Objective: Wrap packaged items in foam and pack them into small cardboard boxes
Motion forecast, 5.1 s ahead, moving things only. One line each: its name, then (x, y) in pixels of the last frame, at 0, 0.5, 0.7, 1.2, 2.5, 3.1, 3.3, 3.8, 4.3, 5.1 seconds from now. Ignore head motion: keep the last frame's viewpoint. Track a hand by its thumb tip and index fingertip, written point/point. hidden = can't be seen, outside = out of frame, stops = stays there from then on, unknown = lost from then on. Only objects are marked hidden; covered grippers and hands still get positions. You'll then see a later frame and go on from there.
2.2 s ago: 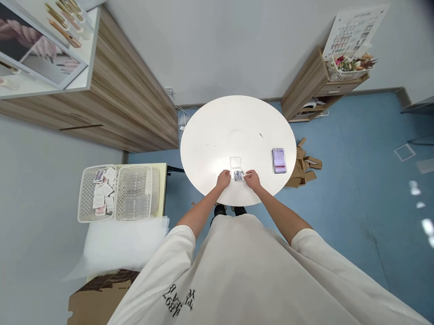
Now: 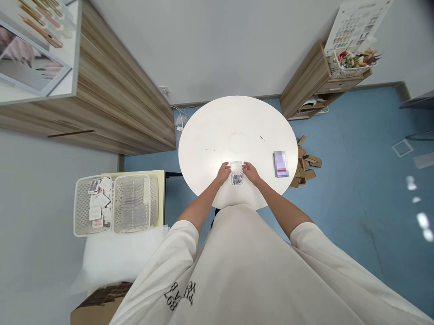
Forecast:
small clear plastic case of press-on nails: (237, 174) (237, 177) (236, 177) (235, 176) (209, 176) stops
small brown cardboard mailer box: (95, 314) (95, 314) (95, 314) (95, 314) (95, 314) (95, 314) (95, 314) (95, 314) (95, 314) (112, 312)
left hand: (230, 172)/(229, 164) (229, 180)/(231, 173) (230, 184)/(231, 176) (229, 191)/(234, 184) (201, 195)/(207, 186) (203, 204)/(206, 192) (208, 215)/(210, 203) (202, 255)/(202, 241) (152, 320)/(150, 309) outside
right hand: (243, 171)/(243, 163) (244, 182)/(242, 169) (244, 187)/(241, 173) (244, 191)/(238, 184) (214, 193)/(210, 187) (220, 199)/(216, 192) (224, 207)/(219, 200) (216, 240)/(210, 232) (165, 296)/(158, 289) outside

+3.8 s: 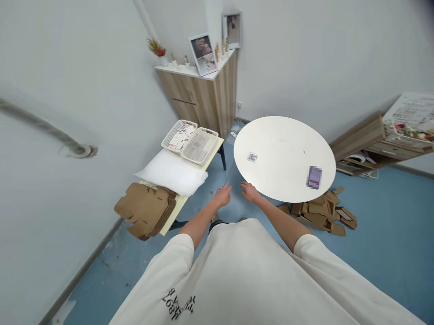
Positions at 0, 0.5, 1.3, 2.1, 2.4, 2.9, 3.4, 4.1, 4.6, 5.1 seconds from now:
small brown cardboard mailer box: (143, 204) (143, 204) (145, 204) (135, 196) (150, 172) (226, 159) (272, 167) (279, 162) stops
left hand: (229, 195)/(232, 187) (179, 211)/(180, 205) (146, 225)/(149, 225) (121, 220)/(126, 208) (142, 201)/(144, 188) (223, 175)/(226, 166) (270, 177)/(271, 173) (272, 169)/(273, 170) (268, 171)/(272, 169) (276, 170)/(278, 167)
right hand: (243, 191)/(239, 186) (192, 204)/(188, 199) (159, 210)/(153, 208) (138, 200)/(132, 198) (158, 184)/(152, 180) (237, 172)/(233, 165) (284, 180)/(280, 175) (286, 175)/(282, 175) (282, 177)/(281, 176) (284, 172)/(282, 174)

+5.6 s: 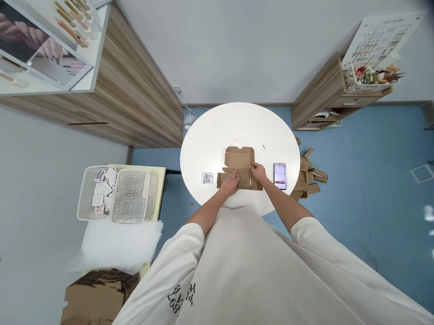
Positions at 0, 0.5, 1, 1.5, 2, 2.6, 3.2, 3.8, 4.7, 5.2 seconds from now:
left hand: (237, 189)/(241, 177) (237, 189)/(240, 181) (235, 190)/(239, 183) (218, 190)/(219, 176) (224, 188)/(225, 180) (232, 191)/(233, 181) (229, 191)/(233, 185) (227, 192)/(228, 188) (226, 191)/(233, 180) (227, 191)/(233, 181)
right hand: (252, 167)/(250, 165) (252, 172)/(251, 169) (245, 189)/(246, 174) (244, 191)/(246, 174) (244, 191)/(246, 174) (245, 191)/(246, 174) (245, 193)/(246, 174) (245, 192)/(246, 174) (246, 192)/(249, 176) (260, 193)/(263, 180)

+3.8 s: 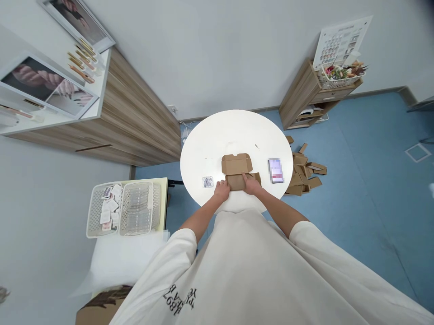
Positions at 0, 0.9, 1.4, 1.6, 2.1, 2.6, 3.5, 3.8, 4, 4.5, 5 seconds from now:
left hand: (227, 191)/(228, 188) (226, 191)/(231, 179) (227, 191)/(231, 181) (227, 192)/(232, 181) (227, 192)/(232, 180) (227, 192)/(232, 181) (227, 191)/(231, 182) (217, 185)/(217, 179) (206, 183)/(201, 180) (207, 185)/(202, 180) (213, 185)/(205, 177)
right hand: (244, 189)/(243, 172) (245, 189)/(246, 173) (258, 188)/(259, 175) (255, 185)/(255, 174) (248, 185)/(248, 174) (248, 189)/(249, 187) (246, 189)/(242, 176) stops

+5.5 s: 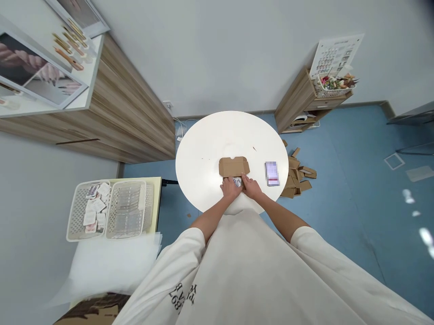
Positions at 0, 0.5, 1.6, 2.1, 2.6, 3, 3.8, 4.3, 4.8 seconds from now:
left hand: (241, 188)/(233, 179) (227, 180)/(223, 176) (218, 168)/(222, 174) (213, 165)/(222, 170) (222, 183)/(223, 179) (221, 191)/(222, 184) (222, 185)/(218, 173) (219, 177)/(219, 172) (218, 176)/(220, 169)
right hand: (243, 190)/(242, 173) (245, 190)/(242, 176) (248, 168)/(244, 171) (252, 164)/(245, 164) (240, 180)/(240, 178) (243, 190)/(241, 184) (241, 182)/(241, 173) (245, 177)/(242, 168) (245, 176)/(241, 170)

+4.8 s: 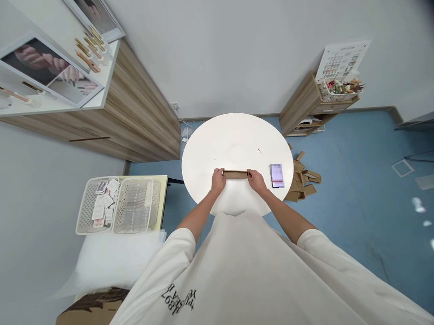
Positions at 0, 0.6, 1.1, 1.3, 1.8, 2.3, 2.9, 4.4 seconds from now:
small brown cardboard mailer box: (235, 174) (235, 174) (235, 172) (235, 172) (235, 172) (232, 187) (235, 185) (317, 206)
left hand: (223, 176)/(225, 169) (223, 176)/(226, 170) (226, 183)/(226, 170) (224, 187)/(225, 171) (224, 182)/(222, 168) (222, 193)/(223, 189) (227, 195)/(227, 187) (318, 221)/(315, 211)
right hand: (250, 177)/(246, 170) (249, 176)/(245, 170) (245, 183)/(246, 170) (245, 185)/(246, 171) (244, 177)/(248, 167) (242, 189)/(242, 188) (245, 190)/(247, 182) (331, 217)/(327, 211)

